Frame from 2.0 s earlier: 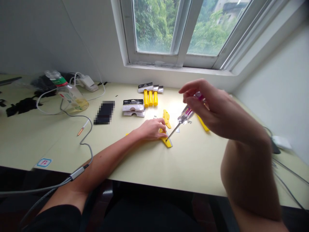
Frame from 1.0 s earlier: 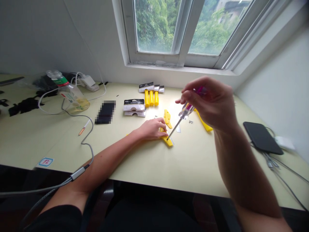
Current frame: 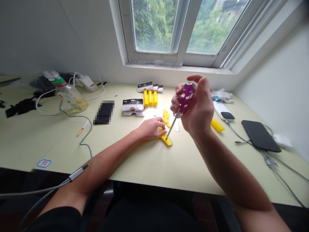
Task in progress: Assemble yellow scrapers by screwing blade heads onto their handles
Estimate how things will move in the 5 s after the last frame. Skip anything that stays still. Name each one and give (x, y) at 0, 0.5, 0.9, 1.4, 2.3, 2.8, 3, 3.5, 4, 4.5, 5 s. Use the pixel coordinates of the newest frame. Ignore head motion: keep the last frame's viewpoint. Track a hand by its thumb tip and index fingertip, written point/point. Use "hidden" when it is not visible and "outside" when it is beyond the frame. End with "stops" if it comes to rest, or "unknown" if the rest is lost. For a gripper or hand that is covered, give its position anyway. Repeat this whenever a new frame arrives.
purple-handled screwdriver: (179, 113) (175, 112) (174, 113) (173, 112) (179, 113) (182, 118) (186, 115) (176, 113) (170, 119) (167, 134) (170, 129)
yellow scraper handle: (157, 133) (157, 133) (157, 132) (157, 133) (158, 132) (157, 132) (158, 132) (157, 131) (154, 128) (137, 119) (137, 120)
yellow clamp plate: hidden hidden hidden hidden hidden hidden hidden hidden (166, 139) (165, 137) (165, 133)
metal scraper blade: hidden hidden hidden hidden hidden hidden hidden (168, 135) (171, 141) hidden hidden
left hand: (166, 132)/(164, 132) (166, 131)/(165, 132) (167, 131)/(165, 131) (167, 131)/(165, 131) (167, 131)/(165, 132) (167, 130)/(165, 131) (166, 130)/(163, 131) (164, 131)/(164, 125) (157, 134)/(161, 121) (143, 123)/(143, 112) (143, 123)/(145, 111)
right hand: (200, 80)/(190, 80) (195, 82)/(173, 83) (193, 84)/(171, 86) (176, 93)/(167, 84) (195, 85)/(178, 81) (221, 86)/(183, 95) (224, 81)/(193, 92) (170, 121)/(174, 117) (170, 128)/(171, 123) (169, 148)/(163, 135) (170, 144)/(167, 132)

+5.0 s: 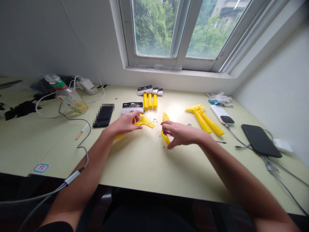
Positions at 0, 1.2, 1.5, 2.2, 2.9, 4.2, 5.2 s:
purple-handled screwdriver: (170, 133) (184, 133) (185, 133) (186, 126) (189, 119) (160, 113) (161, 120)
yellow scraper handle: (137, 123) (139, 124) (138, 124) (138, 123) (137, 123) (143, 125) (151, 130)
yellow clamp plate: (165, 137) (164, 124) stops
metal scraper blade: hidden (167, 140) (170, 147) (173, 139) (176, 130) stops
left hand: (143, 127)/(145, 115) (144, 128)/(145, 116) (143, 128)/(146, 115) (143, 127)/(145, 116) (143, 127)/(145, 115) (148, 129)/(149, 119) (155, 135)/(152, 127)
right hand: (170, 148)/(167, 136) (172, 149)/(166, 137) (172, 152)/(166, 137) (171, 138)/(171, 129) (157, 130)/(159, 121) (155, 117)/(158, 116) (158, 125)/(160, 125)

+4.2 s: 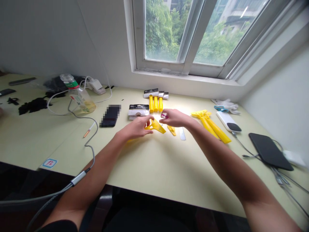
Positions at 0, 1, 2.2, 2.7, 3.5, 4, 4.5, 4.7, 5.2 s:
purple-handled screwdriver: (166, 116) (167, 123) (218, 129) (193, 129) (174, 124) (217, 132) (185, 120) (184, 120) (229, 103)
yellow scraper handle: (149, 128) (157, 133) (156, 133) (157, 130) (156, 130) (156, 130) (156, 138) (159, 139) (222, 121)
left hand: (153, 132)/(154, 122) (161, 138)/(158, 130) (160, 139)/(158, 130) (162, 135)/(158, 129) (162, 135)/(158, 128) (161, 135)/(157, 128) (168, 133)/(158, 131) (170, 134)/(163, 133) (166, 131)/(166, 132)
right hand: (161, 121)/(163, 119) (163, 128)/(165, 128) (194, 130)/(192, 129) (173, 131)/(176, 127) (169, 132)/(171, 132) (194, 129)/(196, 130) (174, 127)/(175, 126) (174, 128)/(175, 127) (218, 108)/(218, 109)

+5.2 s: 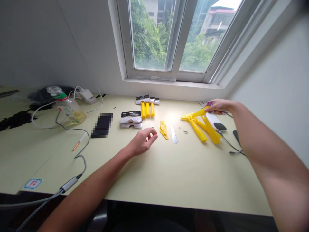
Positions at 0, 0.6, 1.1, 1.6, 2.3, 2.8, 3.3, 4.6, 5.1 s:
purple-handled screwdriver: (212, 106) (215, 124) (217, 130) (201, 138) (199, 155) stops
yellow scraper handle: (209, 122) (198, 130) (201, 130) (201, 128) (201, 128) (201, 128) (201, 128) (201, 128) hidden
yellow scraper with blade: (143, 109) (143, 109) (143, 109) (143, 109) (143, 110) (141, 97) (163, 134) (165, 145) (175, 134)
black and white cardboard sleeve: (142, 99) (142, 99) (142, 99) (142, 99) (144, 99) (143, 87) (168, 119) (172, 130) (173, 149)
left hand: (157, 136)/(157, 137) (157, 139)/(157, 141) (156, 139)/(156, 141) (151, 134)/(151, 136) (145, 108)/(143, 106) (144, 96)/(139, 92) (166, 137)/(157, 130) (159, 134)/(158, 128) (161, 143)/(162, 144)
right hand: (204, 110)/(204, 111) (190, 122)/(193, 121) (192, 125)/(194, 126) (176, 132)/(184, 135) (170, 151)/(172, 149) (174, 145)/(172, 146) (183, 123)/(180, 122) (180, 129)/(178, 129) (188, 122)/(186, 124)

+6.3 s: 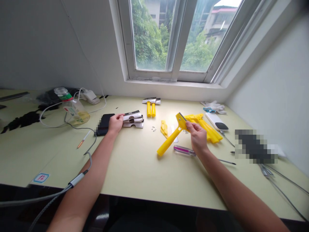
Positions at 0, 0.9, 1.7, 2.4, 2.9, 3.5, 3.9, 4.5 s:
purple-handled screwdriver: (197, 153) (197, 153) (194, 153) (201, 114) (183, 124) (182, 123) (183, 124) (181, 122)
yellow scraper with blade: (173, 135) (169, 141) (148, 130) (156, 147) stops
left hand: (123, 117)/(125, 116) (124, 115)/(124, 111) (151, 136)/(151, 133) (153, 151)/(165, 149) stops
right hand: (187, 122)/(185, 124) (182, 125)/(180, 126) (182, 148)/(184, 142) (206, 95)/(212, 106) (183, 107)/(191, 113) (180, 110)/(189, 115) (179, 111)/(188, 115) (183, 105)/(186, 105)

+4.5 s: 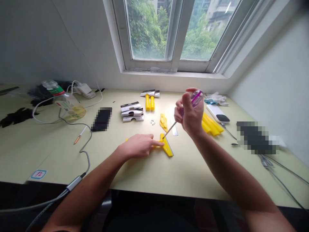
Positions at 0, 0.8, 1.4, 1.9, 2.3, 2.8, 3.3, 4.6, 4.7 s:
purple-handled screwdriver: (182, 115) (177, 111) (177, 116) (181, 122) (178, 122) (178, 119) (176, 119) (174, 115) (177, 118)
right hand: (184, 96)/(187, 96) (186, 96)/(182, 88) (193, 94)/(184, 92) (215, 90)/(189, 96) (209, 98)/(191, 100) (202, 94)/(185, 93) (186, 99)/(182, 97) (188, 89)/(175, 92) (196, 91)/(177, 96)

